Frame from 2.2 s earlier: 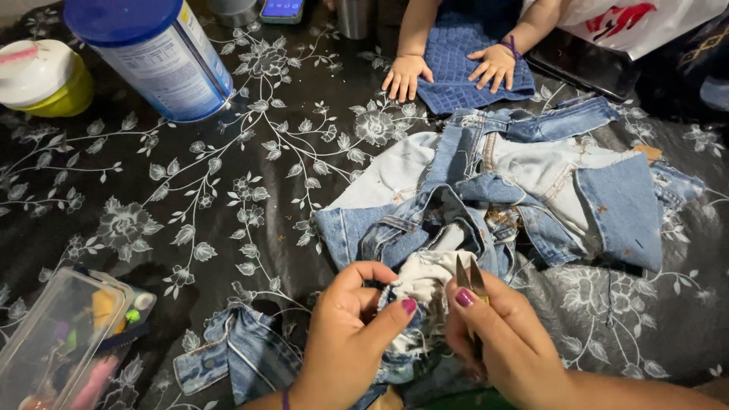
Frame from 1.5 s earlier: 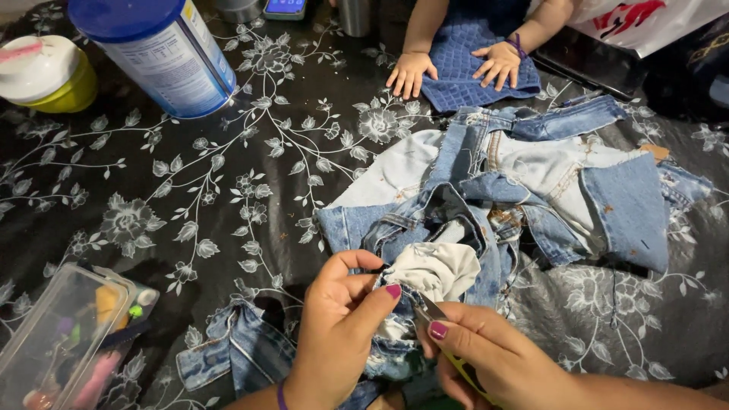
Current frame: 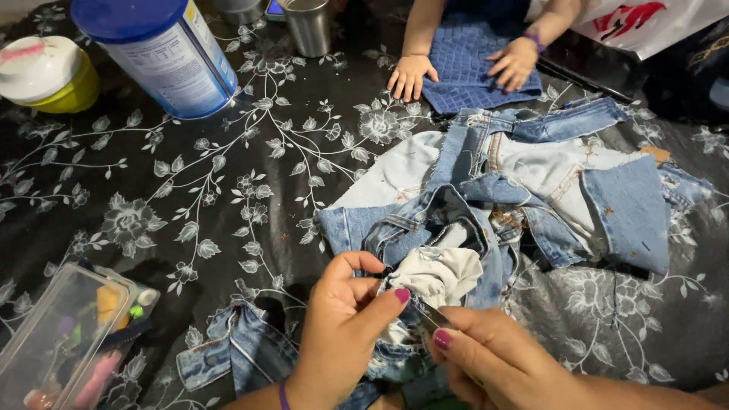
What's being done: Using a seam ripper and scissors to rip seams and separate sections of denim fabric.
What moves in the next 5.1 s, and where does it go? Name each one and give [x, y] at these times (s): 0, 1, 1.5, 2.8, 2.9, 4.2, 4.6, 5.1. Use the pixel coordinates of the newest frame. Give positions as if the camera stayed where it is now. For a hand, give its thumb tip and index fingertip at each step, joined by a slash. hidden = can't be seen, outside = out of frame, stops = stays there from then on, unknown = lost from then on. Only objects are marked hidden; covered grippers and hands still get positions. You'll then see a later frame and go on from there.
right hand: [436, 328]/[449, 365] [434, 331]/[444, 365] [438, 316]/[437, 351] stops

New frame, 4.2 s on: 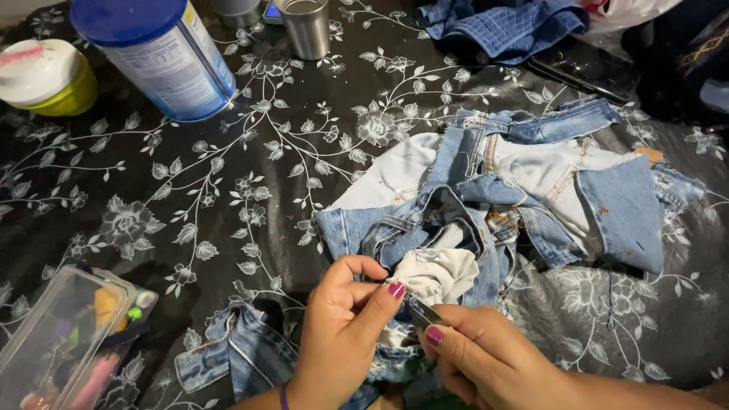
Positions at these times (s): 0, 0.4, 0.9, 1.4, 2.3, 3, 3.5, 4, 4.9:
yellow-handled thread snips: [429, 318] [430, 315] [432, 313] [433, 312] [431, 313] [445, 303] [438, 307] [431, 312] [444, 299]
right hand: [429, 324]/[436, 360] [432, 322]/[438, 358] [435, 319]/[436, 354] [437, 321]/[434, 353] [433, 320]/[435, 355] [440, 307]/[433, 339] [439, 313]/[440, 348] [435, 319]/[437, 355] [446, 304]/[440, 336]

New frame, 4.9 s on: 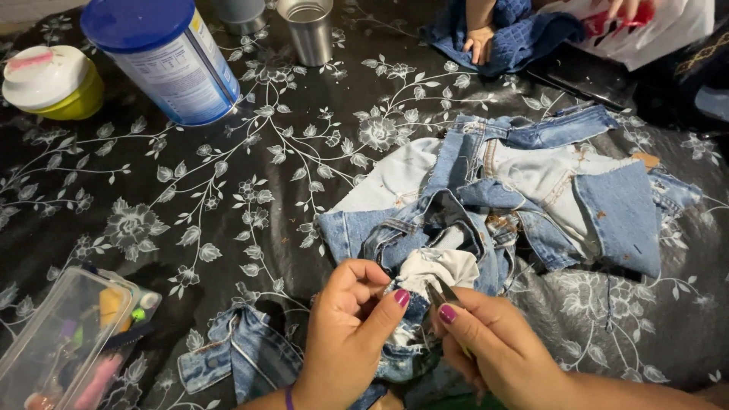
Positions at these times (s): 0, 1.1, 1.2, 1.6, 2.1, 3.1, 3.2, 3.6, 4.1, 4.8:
yellow-handled thread snips: [444, 300] [431, 312] [431, 311] [432, 308] [443, 298] [432, 307] [431, 306] [432, 309] [432, 307] [501, 275]
left hand: [403, 293]/[388, 287] [403, 291]/[389, 286] [403, 291]/[389, 286] [405, 292]/[390, 287] [405, 296]/[390, 289] [401, 285]/[388, 288] [400, 286]/[388, 289] [398, 283]/[388, 287] [401, 286]/[391, 290] [417, 315]/[401, 302]
right hand: [446, 305]/[440, 336] [433, 318]/[437, 353] [433, 317]/[437, 352] [436, 315]/[435, 351] [444, 304]/[438, 337] [433, 316]/[437, 350] [433, 316]/[437, 350] [436, 318]/[439, 352] [433, 315]/[438, 351] [496, 285]/[483, 325]

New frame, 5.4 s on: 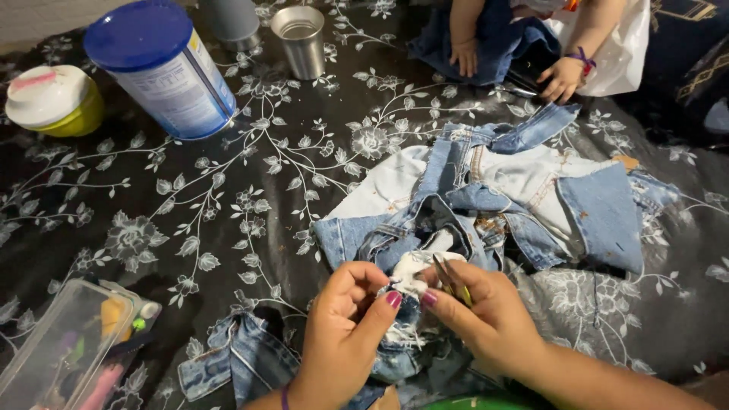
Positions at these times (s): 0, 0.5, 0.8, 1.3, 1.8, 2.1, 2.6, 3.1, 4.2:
yellow-handled thread snips: [454, 287] [457, 262] [448, 271] [445, 269] [437, 278] [435, 278] [436, 281] [458, 263] [448, 280]
left hand: [394, 294]/[389, 287] [381, 295]/[408, 290] [402, 306]/[413, 292] [380, 293]/[398, 307] [417, 312]/[419, 325] [432, 328]/[429, 329] [418, 322]/[416, 328] [409, 323]/[411, 328] [413, 319]/[405, 327]
right hand: [428, 298]/[420, 287] [430, 281]/[421, 285] [419, 296]/[439, 305] [421, 291]/[447, 307] [416, 299]/[423, 303] [414, 298]/[435, 311] [412, 302]/[429, 312] [431, 280]/[435, 286] [421, 285]/[426, 282]

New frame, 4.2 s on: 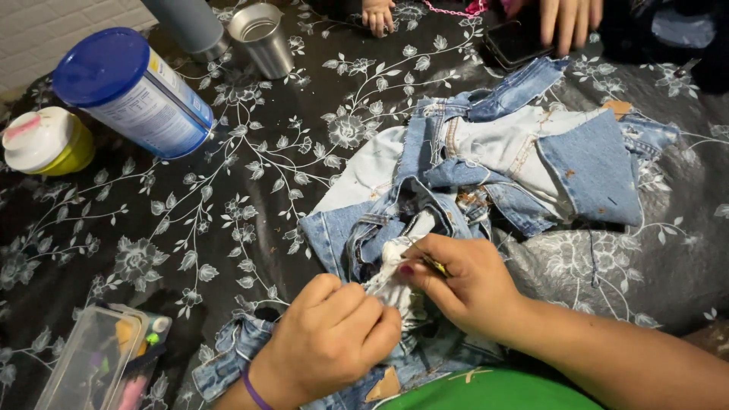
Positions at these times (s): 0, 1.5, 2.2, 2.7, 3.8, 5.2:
yellow-handled thread snips: [432, 263] [424, 260] [421, 271] [423, 255] [408, 277] [416, 307]
left hand: [388, 310]/[385, 317] [401, 336]/[390, 327] [380, 304]/[335, 326] [369, 309]/[335, 338] [380, 315]/[349, 353] [376, 300]/[379, 310]
right hand: [406, 271]/[411, 268] [406, 261]/[412, 254] [389, 290]/[381, 260] [391, 268]/[404, 260] [395, 277]/[387, 262] [418, 287]/[425, 342]

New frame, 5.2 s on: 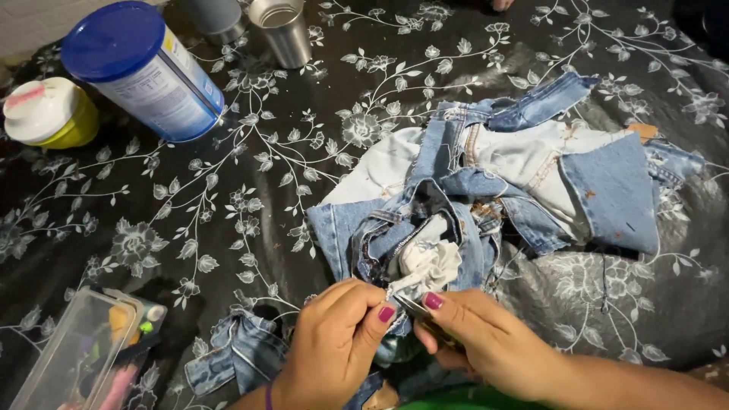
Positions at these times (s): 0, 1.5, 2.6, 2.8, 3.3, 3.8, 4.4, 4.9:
left hand: [387, 306]/[386, 315] [388, 316]/[387, 317] [387, 311]/[396, 313] [389, 308]/[409, 312] [392, 307]/[406, 308] [388, 305]/[391, 320] [388, 309]/[387, 323] [392, 317]/[396, 321]
right hand: [428, 295]/[430, 351] [425, 297]/[434, 355] [429, 293]/[432, 349] [429, 296]/[431, 350] [429, 288]/[432, 339] [432, 293]/[436, 341] [436, 294]/[453, 351] [430, 304]/[450, 357]

